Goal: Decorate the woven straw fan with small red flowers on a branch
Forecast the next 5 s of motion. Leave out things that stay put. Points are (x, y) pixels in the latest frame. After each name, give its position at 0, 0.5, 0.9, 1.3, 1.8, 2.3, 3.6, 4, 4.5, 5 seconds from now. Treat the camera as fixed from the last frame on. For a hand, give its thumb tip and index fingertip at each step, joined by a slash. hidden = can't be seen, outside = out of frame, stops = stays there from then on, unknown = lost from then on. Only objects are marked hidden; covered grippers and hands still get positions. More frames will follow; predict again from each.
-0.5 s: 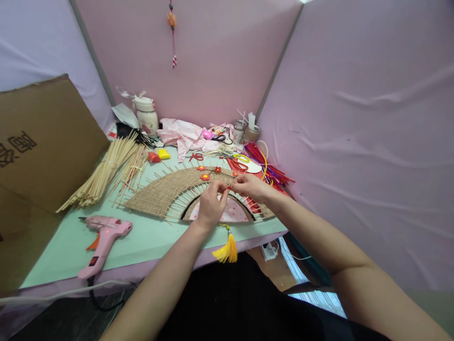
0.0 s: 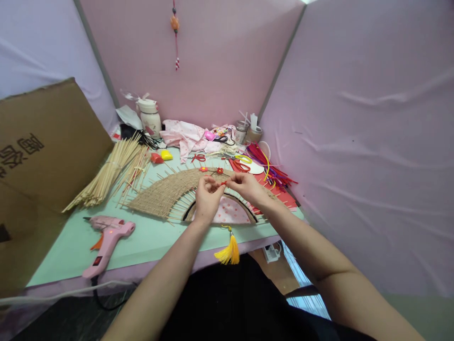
small red flower: (224, 183) (225, 183) (223, 180) (215, 179) (196, 180) (197, 179) (218, 180) (220, 181) stops
left hand: (226, 185)/(214, 181) (226, 186)/(214, 182) (220, 179)/(214, 176) (215, 180)/(209, 178) (193, 176)/(189, 175) (195, 175)/(189, 175) (220, 181)/(210, 174) (221, 179)/(212, 173) (223, 183)/(217, 176) (224, 183)/(216, 179)
right hand: (227, 182)/(229, 187) (226, 181)/(228, 187) (224, 178)/(227, 184) (217, 175)/(218, 182) (192, 159)/(191, 161) unknown

